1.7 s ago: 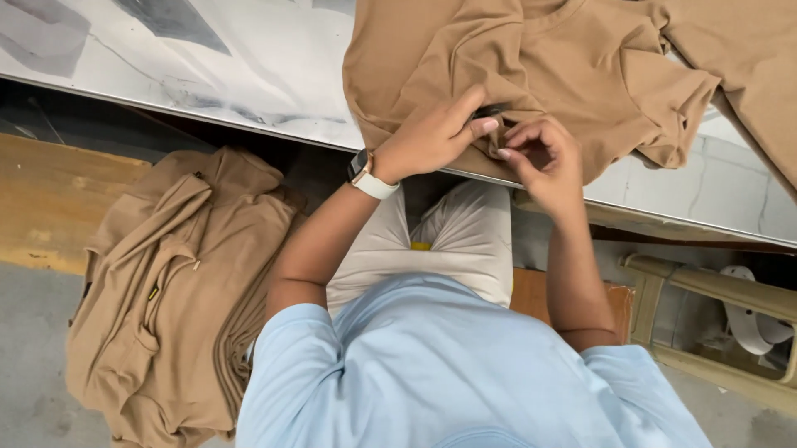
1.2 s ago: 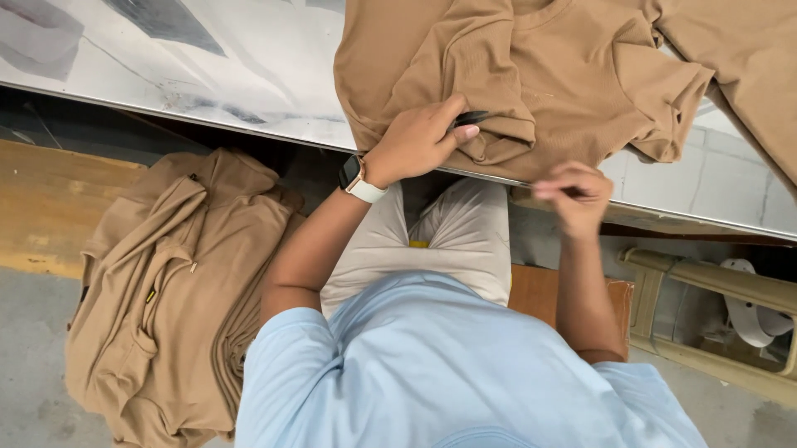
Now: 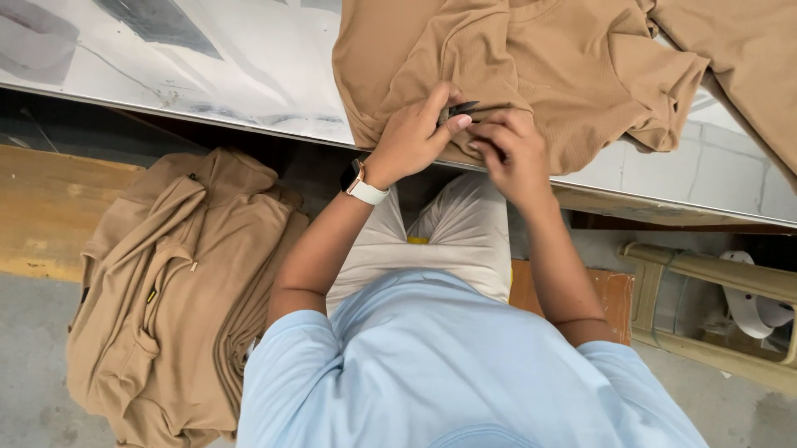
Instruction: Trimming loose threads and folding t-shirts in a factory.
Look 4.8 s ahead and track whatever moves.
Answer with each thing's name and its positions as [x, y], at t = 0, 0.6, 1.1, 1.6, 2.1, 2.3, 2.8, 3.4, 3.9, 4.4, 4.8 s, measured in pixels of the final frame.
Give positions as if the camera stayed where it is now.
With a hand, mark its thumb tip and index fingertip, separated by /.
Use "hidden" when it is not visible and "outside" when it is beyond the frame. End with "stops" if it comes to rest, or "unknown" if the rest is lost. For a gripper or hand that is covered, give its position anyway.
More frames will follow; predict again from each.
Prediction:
black thread snips: [453, 111] [467, 128] [253, 62] [245, 78] stops
left hand: [467, 115]/[459, 105] [463, 139]/[461, 130] [267, 63]/[247, 59] [480, 120]/[471, 97] [482, 77]/[489, 63] [481, 59]/[487, 22] [455, 94]/[467, 78] [468, 106]/[483, 79] [466, 112]/[480, 80] [456, 124]/[456, 103] [387, 25]/outside
right hand: [476, 134]/[474, 128] [481, 125]/[481, 126] [525, 121]/[540, 122] [551, 104]/[551, 96] [548, 128]/[528, 115] [578, 136]/[558, 138] [538, 138]/[501, 133] [538, 171]/[501, 133] [557, 162]/[520, 154] [594, 164]/[597, 160] [672, 102]/[684, 78]

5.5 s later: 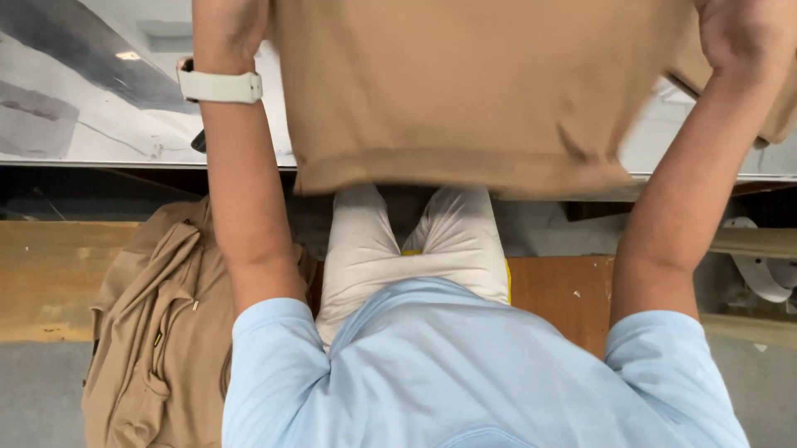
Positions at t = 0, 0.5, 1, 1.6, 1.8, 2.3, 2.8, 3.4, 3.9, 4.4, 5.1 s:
tan t-shirt: [449, 61] [443, 49] [450, 63] [455, 85] [453, 84] [450, 84] [452, 85] [455, 81] [453, 81] [425, 87] [448, 68]
black thread snips: [199, 142] [199, 142] [199, 142] [199, 142] [199, 142] [215, 121] [327, 119] [353, 139] [240, 151] stops

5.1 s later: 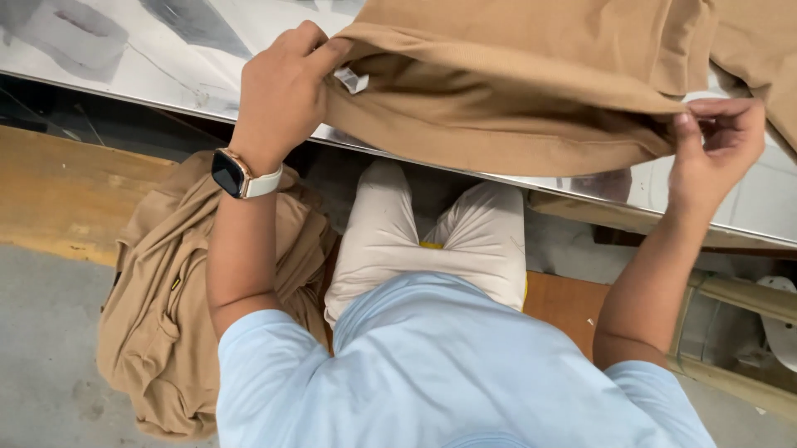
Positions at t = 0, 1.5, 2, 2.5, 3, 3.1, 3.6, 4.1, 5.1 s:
tan t-shirt: [523, 62] [488, 103] [502, 71] [495, 60] [487, 60] [482, 60] [475, 60] [478, 65] [490, 71]
left hand: [312, 69]/[340, 50] [351, 108]/[347, 85] [338, 80]/[341, 86] [323, 100]/[333, 67] [329, 93]/[327, 64] [323, 89]/[325, 63] [319, 87]/[325, 68] [323, 87]/[325, 69] [573, 111]/[577, 100]
right hand: [685, 112]/[702, 114] [605, 199]/[574, 180] [550, 125]/[543, 114] [376, 132]/[354, 115] [376, 133]/[353, 117] [374, 133]/[353, 118] [380, 130]/[359, 123] [381, 133]/[360, 125] [632, 131]/[628, 121]

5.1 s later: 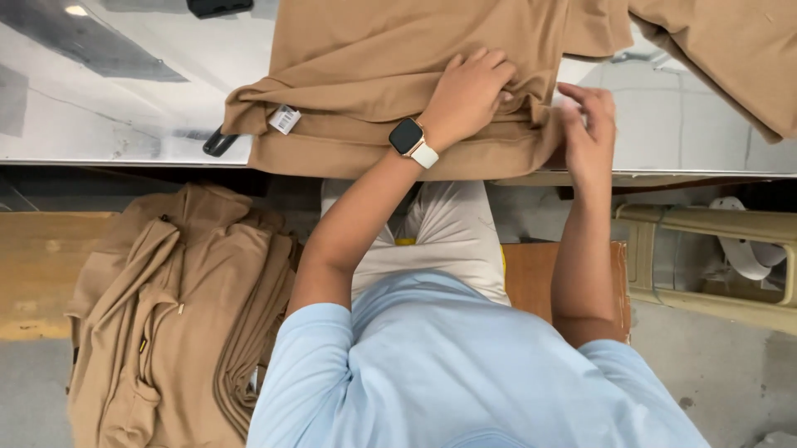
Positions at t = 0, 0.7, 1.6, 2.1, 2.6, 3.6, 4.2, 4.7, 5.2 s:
tan t-shirt: [417, 68] [397, 90] [401, 96] [398, 89] [406, 82] [403, 83] [402, 92] [406, 97] [407, 86]
black thread snips: [220, 141] [208, 133] [160, 78] [434, 149] [421, 140] [402, 114] [364, 109] [204, 164] [226, 131]
left hand: [506, 94]/[508, 82] [209, 130]/[210, 133] [190, 99]/[177, 66] [434, 159]/[424, 143] [428, 154]/[421, 136] [393, 129]/[396, 115] [378, 119]/[363, 97] [252, 159]/[197, 142] [255, 128]/[232, 113]
right hand: [565, 106]/[559, 95] [452, 201]/[446, 201] [468, 157]/[457, 160] [475, 150]/[468, 158] [495, 172]/[494, 170] [494, 120]/[493, 124] [475, 133]/[469, 132] [531, 146]/[539, 107] [564, 111]/[573, 97]

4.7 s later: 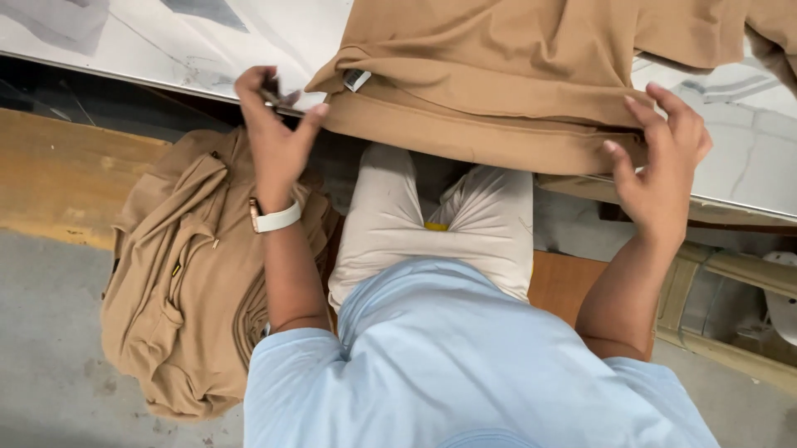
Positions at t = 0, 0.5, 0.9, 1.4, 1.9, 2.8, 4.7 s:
tan t-shirt: [492, 62] [493, 52] [502, 48] [492, 56] [490, 43] [490, 66] hidden
black thread snips: [274, 95] [302, 65] [315, 72] [294, 51] [233, 58] stops
left hand: [319, 100]/[269, 73] [327, 70]/[309, 48] [340, 77]/[325, 60] [307, 47]/[289, 48] [317, 92]/[303, 56] [340, 103]/[329, 108] outside
right hand: [612, 141]/[632, 100] [653, 112]/[669, 98] [696, 105]/[705, 99] [693, 108]/[709, 98] [639, 171]/[659, 154] [512, 144]/[502, 142] outside

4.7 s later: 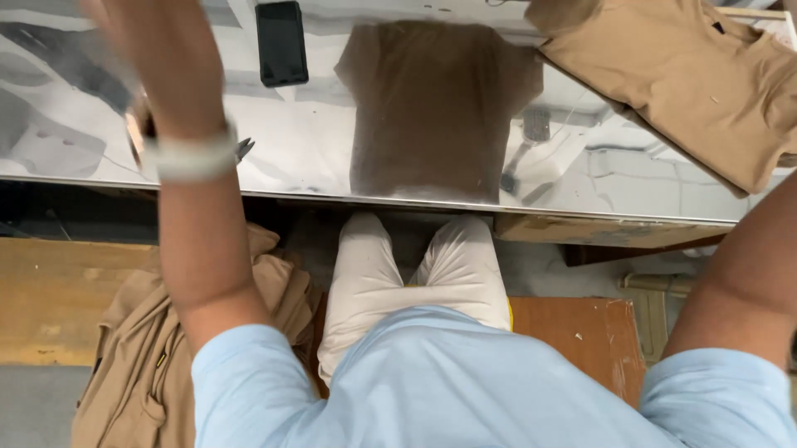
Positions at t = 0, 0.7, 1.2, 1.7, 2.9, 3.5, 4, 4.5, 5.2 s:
tan t-shirt: hidden [455, 157] [448, 143] [446, 146] [459, 162] [462, 160] [464, 130] [456, 104] [464, 109]
left hand: [155, 2]/outside [329, 278]/[333, 272] [295, 107]/[296, 103] [298, 79]/[288, 95] [308, 120]/[316, 78] [292, 108]/[289, 74] [288, 48]/[284, 26] [340, 47]/[349, 40] [388, 164]/[378, 118]
right hand: [727, 201]/[720, 182] [582, 282]/[560, 276] [614, 112]/[607, 110] [649, 56]/[660, 65] [618, 132]/[650, 122] [652, 140]/[657, 128] [672, 57]/[684, 46] [577, 62]/[572, 44] [521, 150]/[529, 115]

